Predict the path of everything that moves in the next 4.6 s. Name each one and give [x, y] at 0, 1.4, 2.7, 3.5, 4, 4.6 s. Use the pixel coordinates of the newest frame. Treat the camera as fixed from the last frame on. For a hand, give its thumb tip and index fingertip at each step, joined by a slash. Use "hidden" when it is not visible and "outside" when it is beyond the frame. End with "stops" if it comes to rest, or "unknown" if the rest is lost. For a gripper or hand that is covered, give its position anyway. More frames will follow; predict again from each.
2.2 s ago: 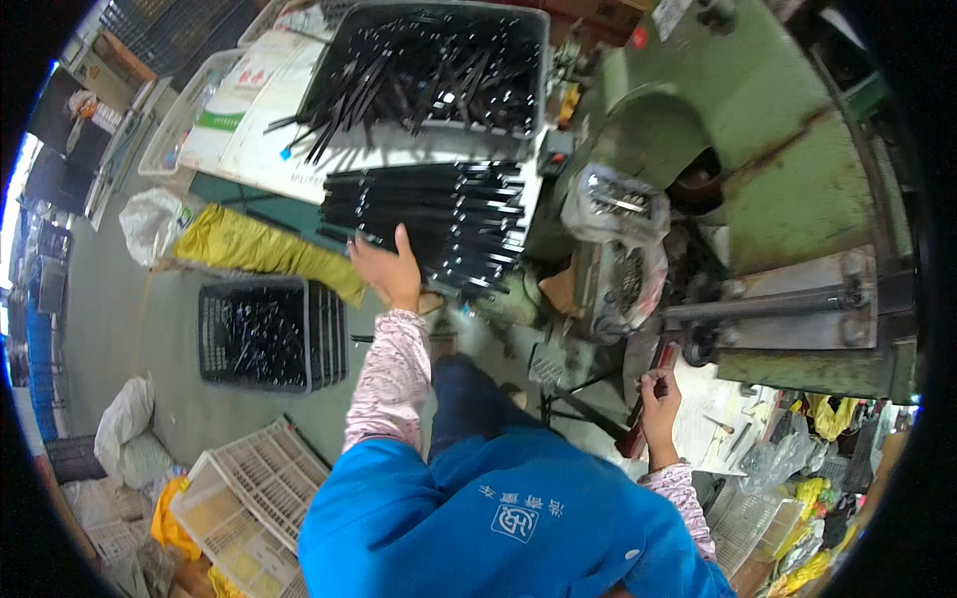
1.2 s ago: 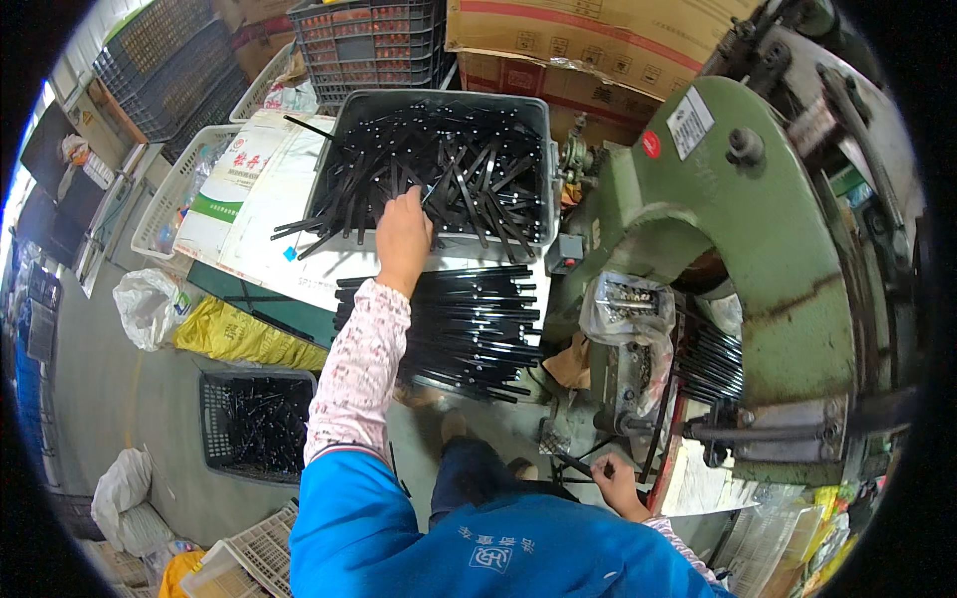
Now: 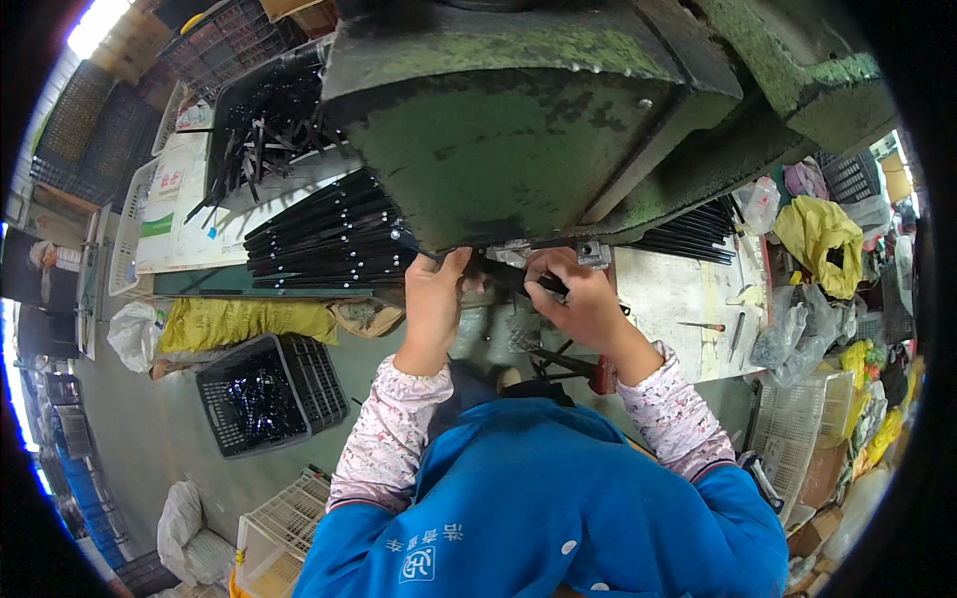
black riveted folding linkage: [501, 275] [435, 325] [475, 318] [478, 294] [402, 284] [375, 264]
black metal tube: hidden [660, 272] [600, 284] [611, 308] [512, 299] [511, 276]
black metal tube: hidden [671, 280] [668, 321] stops
left hand: [465, 241]/[463, 244] [413, 322]/[408, 320] [491, 357]/[486, 354] [533, 309]/[547, 315] [441, 284]/[453, 286] [378, 261]/[393, 254]
right hand: [533, 288]/[536, 273] [612, 268]/[611, 245] [509, 264]/[510, 247] [509, 275]/[514, 257] [532, 241]/[533, 228] [551, 230]/[544, 219]

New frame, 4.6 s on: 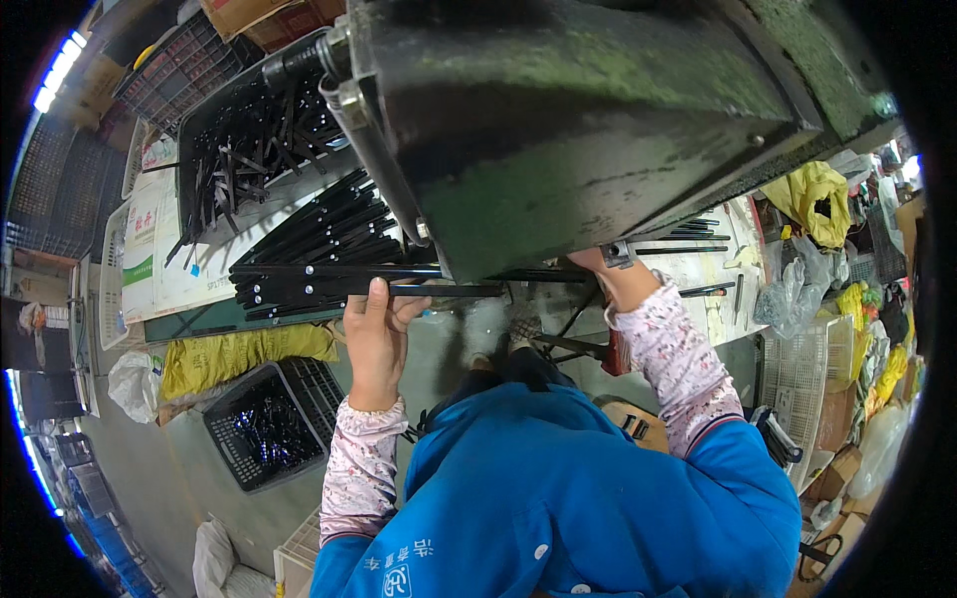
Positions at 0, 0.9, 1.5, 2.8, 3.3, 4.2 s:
black riveted folding linkage: [374, 283] [375, 292] [376, 283] [420, 278] [417, 277] [393, 292]
black metal tube: [516, 274] [473, 273] [444, 259] hidden hidden hidden
black metal tube: [685, 292] [685, 292] [685, 292] [685, 292] [670, 292] [538, 246]
left hand: [376, 280]/[391, 269] [381, 285]/[393, 274] [382, 284]/[393, 277] [443, 266]/[440, 252] [456, 292]/[468, 290] [394, 294]/[404, 276]
right hand: [549, 221]/[540, 210] [502, 271]/[494, 252] [537, 257]/[514, 230] [494, 270]/[487, 253] [629, 300]/[628, 292] [509, 250]/[508, 237]

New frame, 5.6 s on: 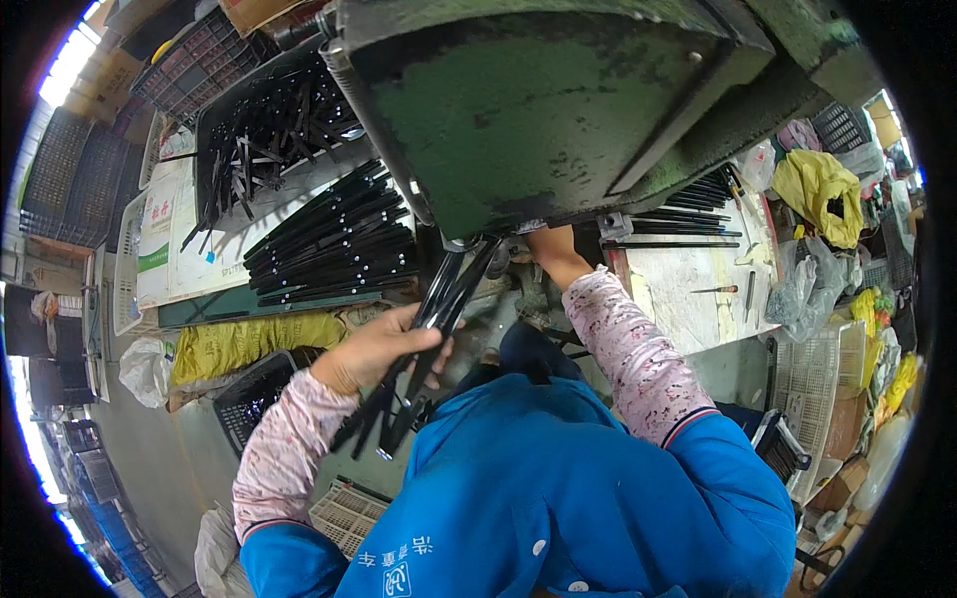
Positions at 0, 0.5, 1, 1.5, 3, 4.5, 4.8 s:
black riveted folding linkage: [426, 329] [413, 232] [428, 251] [396, 244] [428, 248] hidden hidden
black riveted folding linkage: hidden hidden hidden hidden hidden [263, 154] [286, 164]
left hand: [437, 324]/[451, 321] [414, 210]/[421, 203] [430, 213]/[430, 201] [428, 253]/[413, 231] [439, 233]/[452, 240] [280, 165]/[275, 174] [295, 172]/[303, 180]
right hand: [523, 222]/[525, 202] [525, 213]/[525, 192] [523, 249]/[517, 227] [509, 254]/[499, 233] [538, 237]/[525, 226] [559, 228]/[560, 224] [568, 275]/[566, 268]

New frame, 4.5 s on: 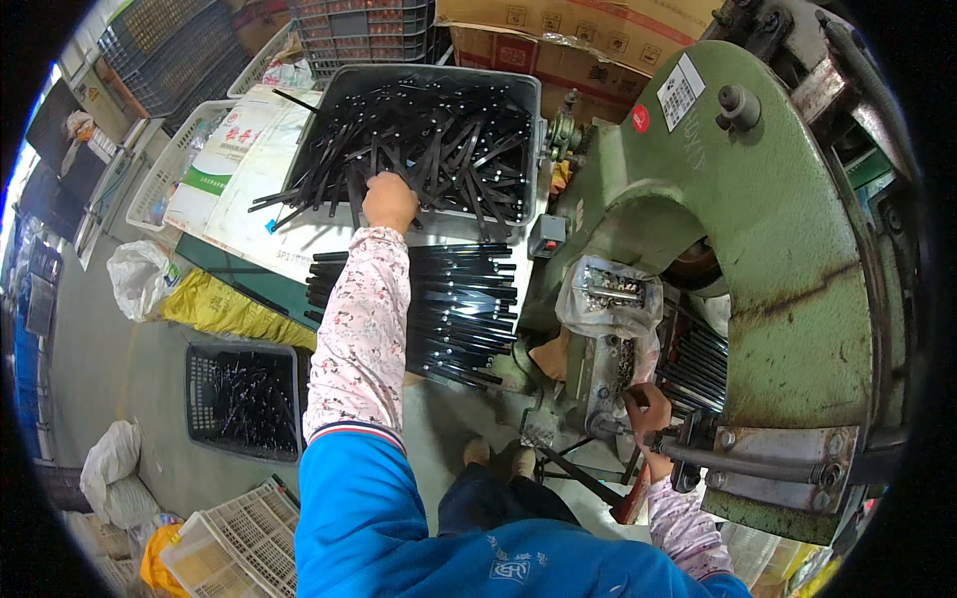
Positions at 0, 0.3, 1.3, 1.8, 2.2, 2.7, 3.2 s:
black riveted folding linkage: [389, 164] [421, 203] [512, 435] [605, 428] [611, 440] [580, 455] [573, 448]
left hand: [401, 189]/[389, 193] [427, 219]/[428, 230] [485, 499]/[488, 489] [605, 400]/[603, 392] [612, 395]/[606, 386] [576, 395]/[566, 393] [529, 421]/[518, 431]
right hand: [630, 395]/[632, 391] [621, 440]/[623, 433] [512, 476]/[507, 467] [617, 462]/[619, 455] [625, 429]/[631, 415] [605, 433]/[608, 415] [668, 428]/[671, 417]

